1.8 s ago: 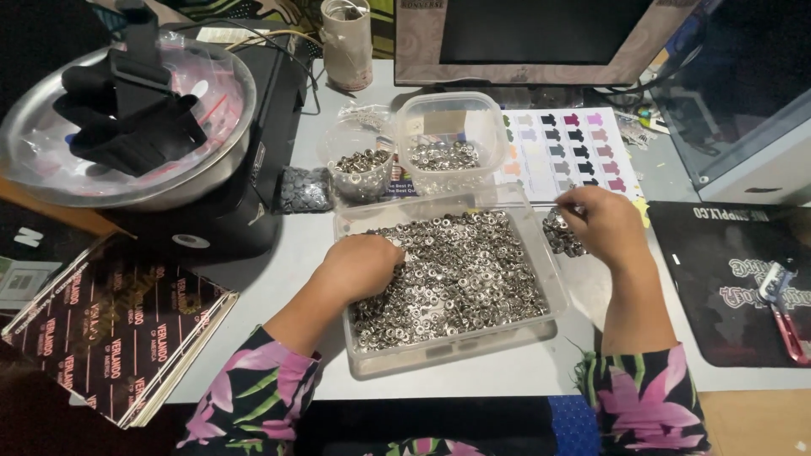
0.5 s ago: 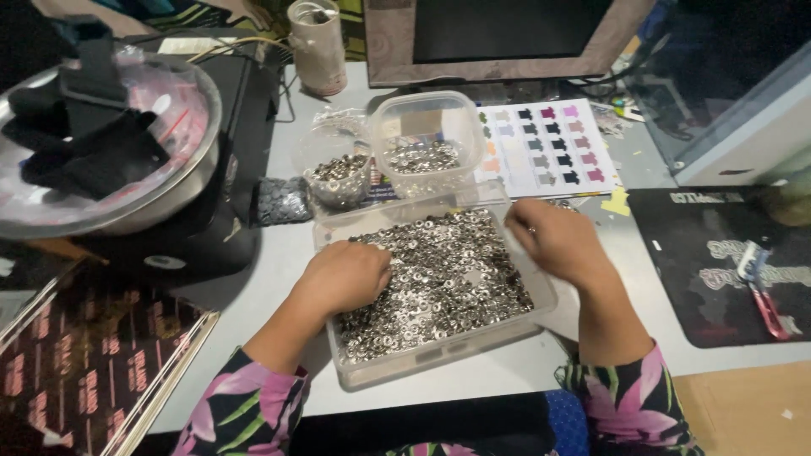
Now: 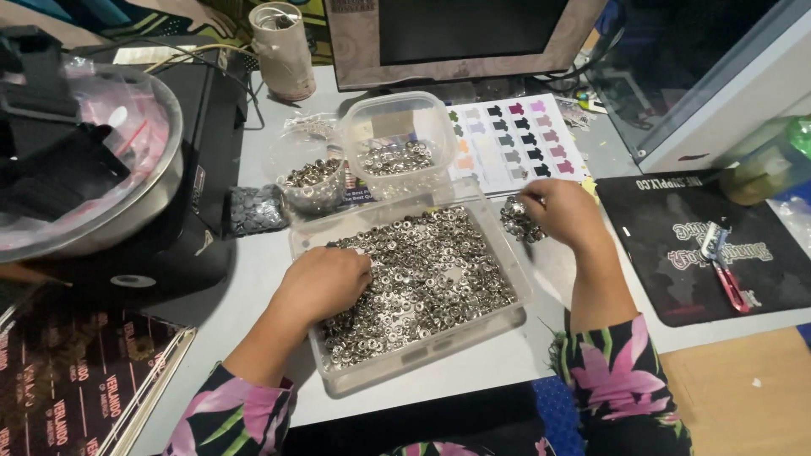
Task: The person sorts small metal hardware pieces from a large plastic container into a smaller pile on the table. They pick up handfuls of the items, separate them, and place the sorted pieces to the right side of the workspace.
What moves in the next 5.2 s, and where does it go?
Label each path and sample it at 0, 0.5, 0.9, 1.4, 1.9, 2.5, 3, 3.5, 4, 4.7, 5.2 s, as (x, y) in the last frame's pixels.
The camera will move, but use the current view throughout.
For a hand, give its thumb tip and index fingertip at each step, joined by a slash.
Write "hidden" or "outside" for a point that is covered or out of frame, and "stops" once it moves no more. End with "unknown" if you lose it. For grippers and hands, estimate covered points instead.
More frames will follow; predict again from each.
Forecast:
small silver metal snap piece: hidden hidden hidden (456, 245) (536, 197) hidden hidden hidden hidden hidden hidden
small silver metal snap piece: hidden hidden hidden hidden hidden hidden hidden hidden (465, 248) (419, 277) (413, 281)
left hand: (362, 277)/(362, 280) (360, 280)/(362, 279) (361, 283)/(361, 279) (362, 282)/(362, 279) (361, 285)/(361, 278) (361, 285)/(363, 276) (362, 284)/(366, 276) (362, 286)/(364, 277) (365, 288)/(369, 278) (417, 281)/(420, 271) (416, 290)/(416, 277)
right hand: (527, 206)/(520, 197) (454, 281)/(446, 284) (461, 281)/(455, 282) (460, 248)/(456, 246) (545, 205)/(538, 195) (481, 237)/(471, 238) (477, 255)/(479, 267) (474, 254)/(479, 262) (468, 254)/(461, 246) (432, 284)/(420, 273) (418, 287)/(406, 282)

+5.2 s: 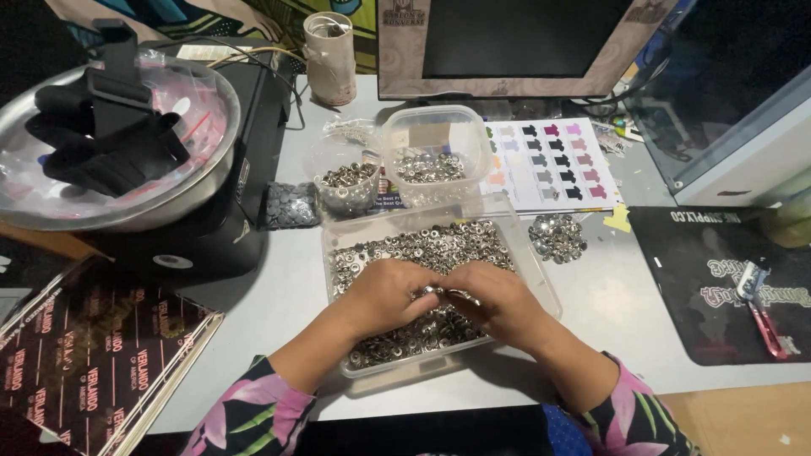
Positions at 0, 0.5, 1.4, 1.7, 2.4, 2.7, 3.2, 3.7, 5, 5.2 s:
small silver metal snap piece: (438, 290) (434, 284) (551, 234) (549, 238) hidden hidden hidden hidden hidden hidden
small silver metal snap piece: hidden hidden hidden hidden hidden hidden hidden (459, 244) (443, 263) (515, 212)
left hand: (440, 299)/(441, 287) (436, 289)/(448, 281) (386, 292)/(405, 268) (382, 286)/(400, 285) (387, 278)/(397, 279) (383, 275)/(396, 280) (391, 304)/(397, 304) (399, 288)/(407, 291) (441, 273)/(466, 223) (451, 251)/(471, 228)
right hand: (444, 296)/(433, 290) (445, 293)/(435, 286) (562, 239)/(556, 233) (562, 245)/(553, 239) (436, 245)/(428, 248) (437, 249)/(437, 248) (445, 258)/(442, 257) (462, 254)/(459, 247) (445, 279)/(444, 276) (519, 220)/(512, 206)

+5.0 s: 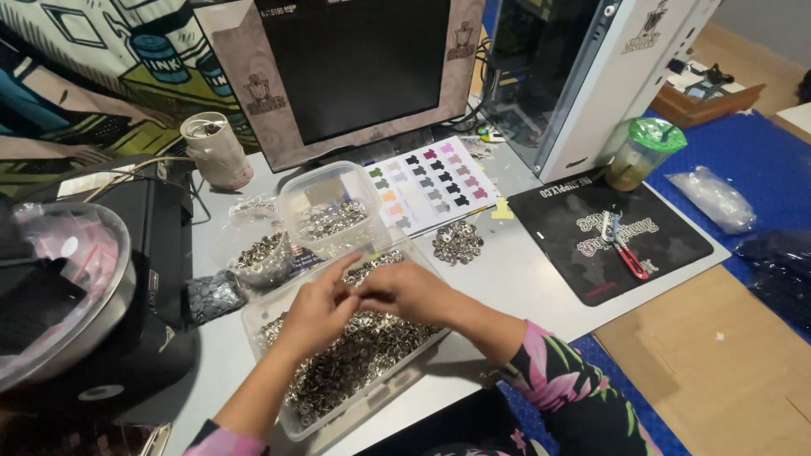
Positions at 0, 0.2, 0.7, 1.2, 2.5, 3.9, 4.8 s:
small silver metal snap piece: (356, 295) (408, 232) (453, 231) (451, 235) hidden hidden hidden
small silver metal snap piece: hidden hidden hidden hidden hidden (397, 256) (448, 235)
left hand: (355, 305)/(363, 256) (360, 283)/(371, 258) (365, 282)/(375, 274) (382, 289)/(386, 290) (416, 293)/(416, 299) (396, 257)/(395, 260) (394, 274)/(392, 270)
right hand: (363, 308)/(363, 306) (414, 237)/(403, 228) (455, 235)/(452, 233) (456, 238)/(449, 237) (454, 233)/(448, 227) (400, 259)/(392, 248) (456, 240)/(447, 233)

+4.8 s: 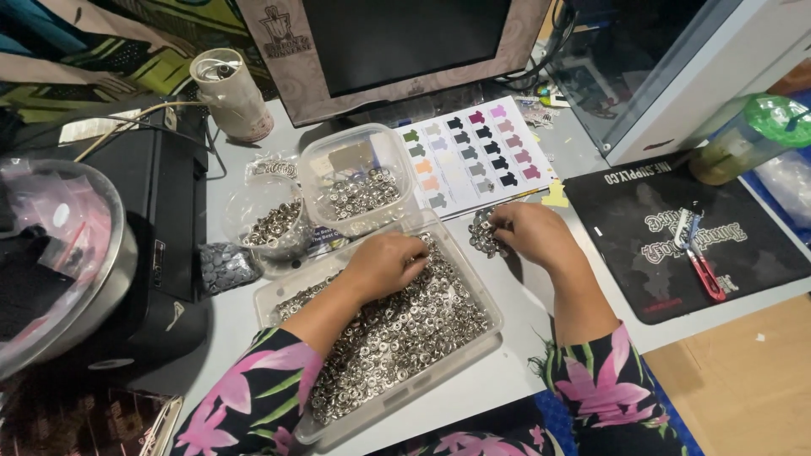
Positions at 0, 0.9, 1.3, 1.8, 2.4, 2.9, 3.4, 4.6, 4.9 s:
small silver metal snap piece: hidden (434, 258) (434, 252) (488, 202) (494, 213) hidden hidden hidden hidden
left hand: (425, 265)/(423, 259) (432, 265)/(434, 201) (425, 256)/(434, 205) (413, 254)/(423, 250) (406, 269)/(404, 267) (400, 252)/(420, 239) (397, 254)/(405, 257) (328, 337)/(339, 305) (325, 334)/(336, 304)
right hand: (501, 234)/(491, 224) (435, 264)/(429, 257) (439, 258)/(430, 252) (491, 209)/(487, 196) (503, 219)/(495, 204) (515, 229)/(501, 217) (509, 225)/(499, 215) (405, 254)/(407, 251) (404, 259)/(408, 256)

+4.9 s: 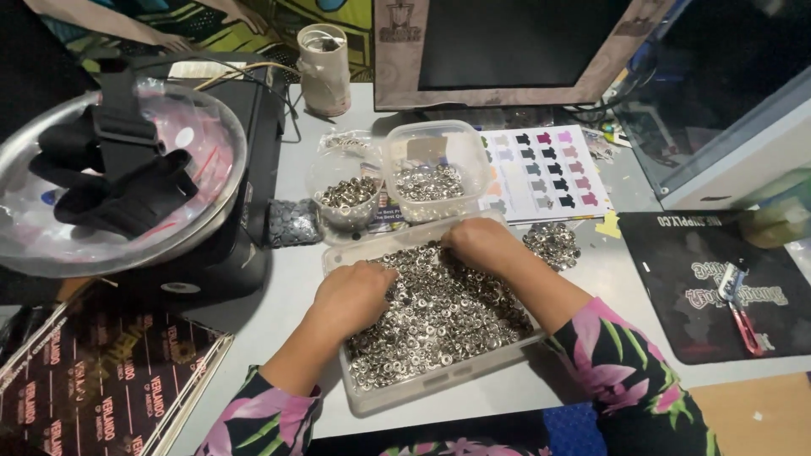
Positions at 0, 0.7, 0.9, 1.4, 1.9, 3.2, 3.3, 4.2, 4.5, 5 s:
small silver metal snap piece: hidden (527, 220) (540, 223) (545, 234) hidden hidden hidden hidden hidden hidden
small silver metal snap piece: hidden hidden hidden hidden hidden (531, 220) (540, 211) (552, 221) hidden hidden
left hand: (375, 306)/(388, 281) (382, 298)/(399, 302) (391, 299)/(398, 306) (404, 326)/(397, 324) (399, 317)/(395, 321) (402, 293)/(413, 297) (399, 291)/(411, 298) (401, 307)/(400, 312) (415, 296)/(414, 305) (431, 299)/(436, 299)
right hand: (453, 254)/(457, 252) (536, 224)/(527, 215) (546, 229)/(539, 217) (551, 239)/(542, 229) (542, 233)/(535, 221) (526, 229)/(534, 215) (533, 213)/(542, 202) (557, 226)/(554, 214) (555, 236)/(550, 212) (446, 306)/(440, 299)

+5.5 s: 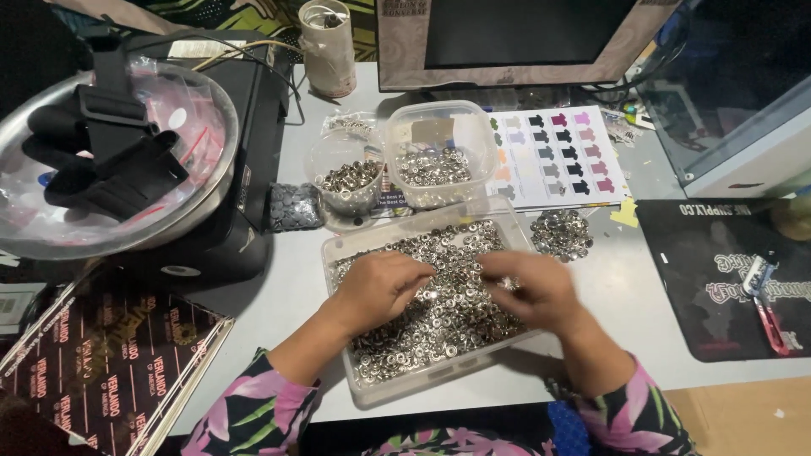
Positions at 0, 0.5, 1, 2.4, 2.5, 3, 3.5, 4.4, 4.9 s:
small silver metal snap piece: (482, 271) (581, 210) (574, 222) hidden hidden hidden hidden hidden hidden
small silver metal snap piece: hidden hidden hidden (424, 267) (422, 269) (432, 299) (561, 198) (565, 226) hidden
left hand: (426, 279)/(435, 278) (407, 317)/(418, 307) (415, 321)/(432, 305) (421, 276)/(424, 267) (423, 275)/(425, 268) (427, 302)/(455, 268) (413, 321)/(434, 292) (415, 319)/(416, 299) (408, 285)/(420, 280)
right hand: (480, 283)/(475, 272) (583, 221)/(588, 212) (576, 231)/(576, 222) (577, 227)/(575, 221) (573, 224)/(574, 217) (440, 308)/(435, 304) (564, 208)/(566, 198) (578, 233)/(570, 225) (576, 234)/(569, 226)

